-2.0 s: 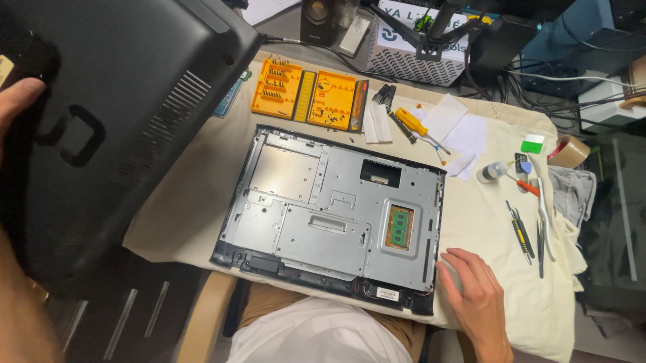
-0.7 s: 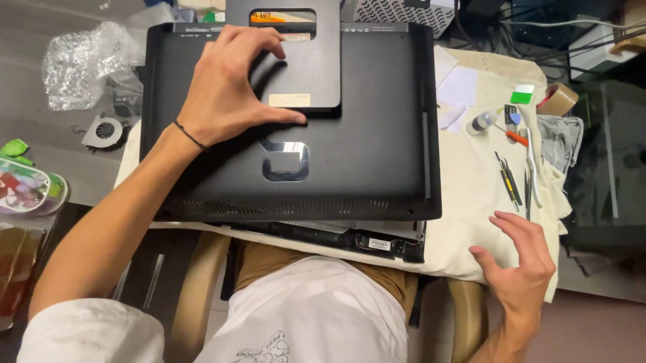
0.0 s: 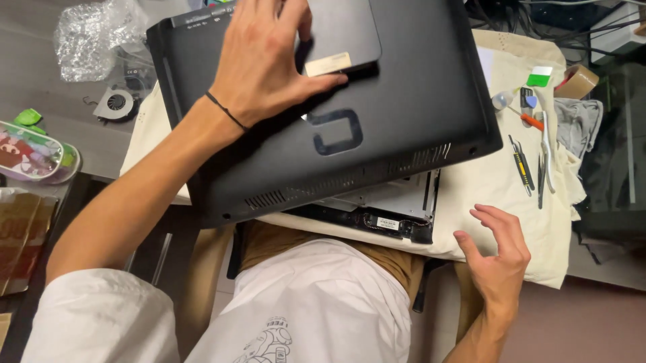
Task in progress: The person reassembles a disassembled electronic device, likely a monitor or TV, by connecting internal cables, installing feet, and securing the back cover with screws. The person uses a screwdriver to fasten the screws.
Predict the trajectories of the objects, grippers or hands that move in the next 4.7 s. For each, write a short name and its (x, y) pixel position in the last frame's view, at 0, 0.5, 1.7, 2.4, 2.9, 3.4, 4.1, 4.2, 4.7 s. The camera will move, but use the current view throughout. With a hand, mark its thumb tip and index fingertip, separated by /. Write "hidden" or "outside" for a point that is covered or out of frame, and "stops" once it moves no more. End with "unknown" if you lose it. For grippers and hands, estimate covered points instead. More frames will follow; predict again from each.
black plastic back cover with stand: (323, 91) hidden (293, 77) (327, 180) (343, 176) (336, 169) (345, 162) (352, 153) outside
right hand: (458, 229)/(473, 212) (475, 209)/(476, 205) (429, 211)/(398, 164) (497, 163)/(440, 156) (483, 132)/(484, 123) (465, 164)/(471, 138) (473, 199)/(458, 185) (487, 189)/(477, 170) (529, 59)/(540, 51)

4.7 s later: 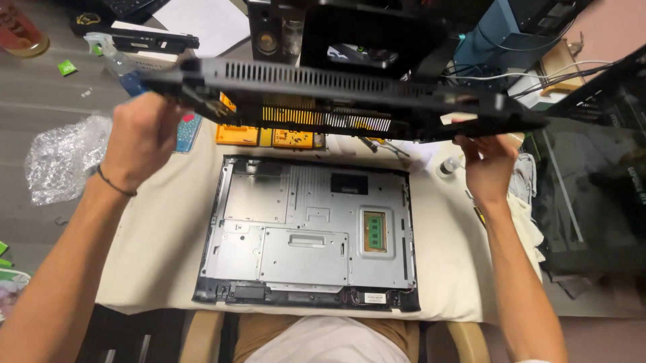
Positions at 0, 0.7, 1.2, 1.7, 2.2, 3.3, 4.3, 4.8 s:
black plastic back cover with stand: (338, 91) (342, 43) (351, 45) (347, 44) (344, 54) stops
left hand: (183, 107)/(183, 98) (216, 4)/(215, 5) outside (231, 3)/outside (302, 100)/(298, 79) (330, 122)/(329, 115) (333, 125)/(327, 115) (316, 128)/(312, 121)
right hand: (460, 137)/(467, 132) (447, 65)/(456, 59) (443, 69)/(452, 67) (414, 93)/(420, 85) (348, 120)/(357, 105) (346, 121)/(349, 119) (354, 117)/(352, 118) (368, 128)/(368, 125)

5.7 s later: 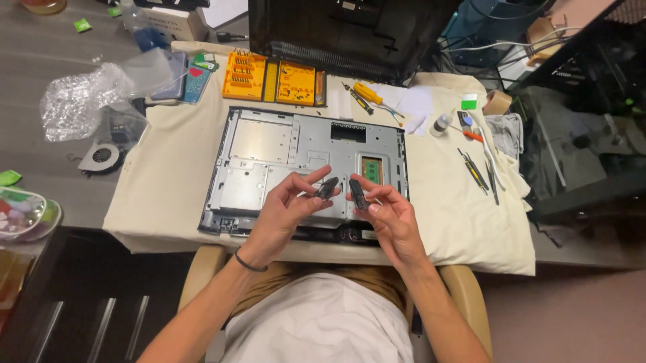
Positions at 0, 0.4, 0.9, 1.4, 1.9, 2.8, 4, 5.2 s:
small black monitor foot: (327, 189) (340, 226) (340, 239) (341, 240) (332, 274) (329, 258) (255, 244) (263, 248)
small black monitor foot: (357, 194) (366, 218) (353, 233) (350, 238) (342, 275) (344, 261) (399, 252) (396, 248)
left hand: (327, 198)/(317, 192) (344, 253)/(330, 238) (343, 258)/(344, 220) (339, 243)/(343, 220) (335, 291)/(333, 265) (333, 269)/(323, 250) (259, 258)/(251, 244) (264, 262)/(259, 247)
right hand: (370, 207)/(368, 198) (372, 228)/(371, 216) (362, 226)/(362, 226) (350, 234)/(357, 225) (339, 285)/(343, 268) (337, 275)/(341, 263) (402, 256)/(406, 246) (399, 254)/(402, 242)

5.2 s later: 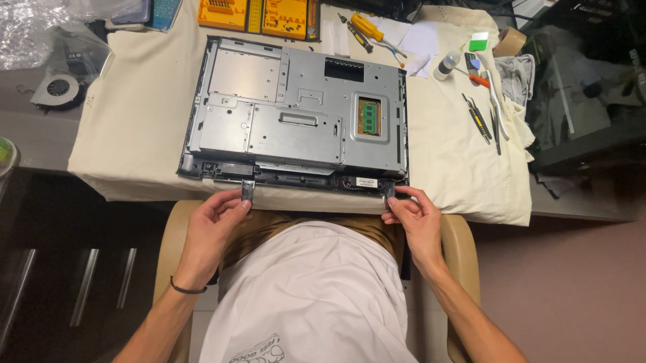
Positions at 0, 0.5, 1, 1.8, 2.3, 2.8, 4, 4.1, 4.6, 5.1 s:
small black monitor foot: (247, 192) (249, 191) (247, 191) (200, 172) (202, 172) (201, 178) (205, 178) stops
left hand: (248, 205)/(243, 191) (248, 205)/(244, 191) (247, 205)/(242, 192) (196, 181)/(195, 172) (197, 180)/(199, 170) (215, 184)/(200, 169) (228, 183)/(204, 170) (228, 183)/(205, 170) (227, 193)/(206, 169) (221, 195)/(210, 167)
right hand: (392, 199)/(396, 188) (388, 201)/(392, 191) (391, 195)/(387, 191) (388, 199)/(385, 189) (387, 200)/(385, 189) (388, 197)/(386, 189) (395, 195)/(389, 190) (395, 195)/(389, 190) (393, 214)/(392, 191) (386, 212)/(389, 191)

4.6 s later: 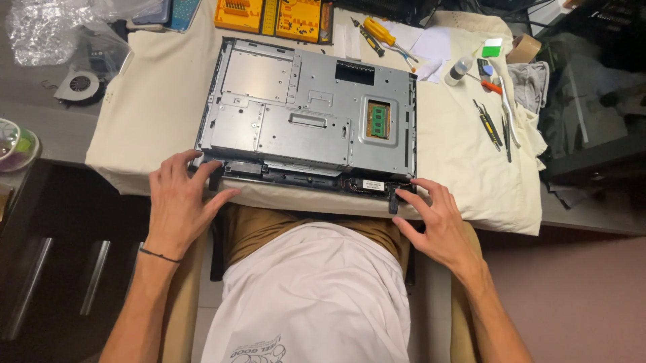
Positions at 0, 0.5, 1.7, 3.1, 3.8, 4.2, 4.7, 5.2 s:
black plastic back cover with stand: (384, 8) (384, 8) (384, 8) (384, 8) (384, 8) outside outside outside
open monitor chassis with metal plate: (311, 113) (312, 115) (312, 97) (308, 101) (311, 108) stops
small black monitor foot: (215, 176) (216, 178) (220, 160) (222, 160) (220, 167) stops
small black monitor foot: (394, 201) (395, 201) (395, 179) (395, 179) (397, 186) stops
left hand: (235, 190)/(216, 166) (229, 192)/(221, 164) (230, 178)/(220, 148) (244, 164)/(226, 144) outside outside outside outside
right hand: (400, 218)/(399, 195) (392, 216)/(396, 194) (392, 192)/(397, 172) (396, 175)/(408, 159) outside outside outside (469, 11)/(462, 5)

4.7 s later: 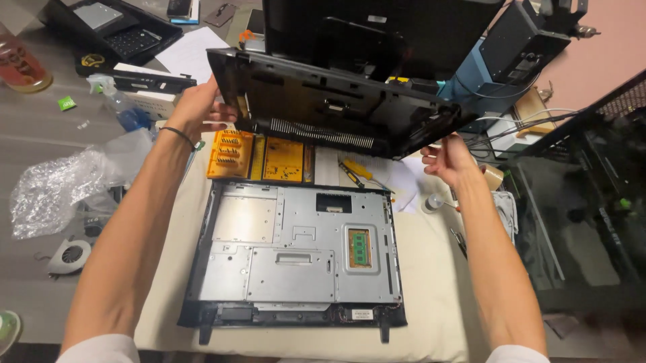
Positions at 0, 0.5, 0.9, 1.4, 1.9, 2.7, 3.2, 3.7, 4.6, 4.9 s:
black plastic back cover with stand: (335, 104) (316, 151) (309, 200) (314, 215) (313, 220) (314, 223) (310, 222) (306, 218) (301, 217) (301, 209)
left hand: (221, 71)/(230, 93) (195, 147)/(200, 140) (182, 231)/(182, 206) (189, 243)/(188, 225) (196, 240)/(192, 233) (209, 251)/(194, 233) (209, 256)/(196, 233) (206, 249)/(203, 228) (259, 255)/(241, 221) (261, 254)/(241, 220)
right hand: (443, 128)/(426, 136) (431, 182)/(425, 172) (427, 229)/(424, 211) (405, 242)/(410, 230) (396, 248)/(401, 236) (397, 252)/(403, 241) (402, 249)/(403, 237) (398, 253)/(396, 239) (361, 255)/(371, 233) (358, 252)/(371, 229)

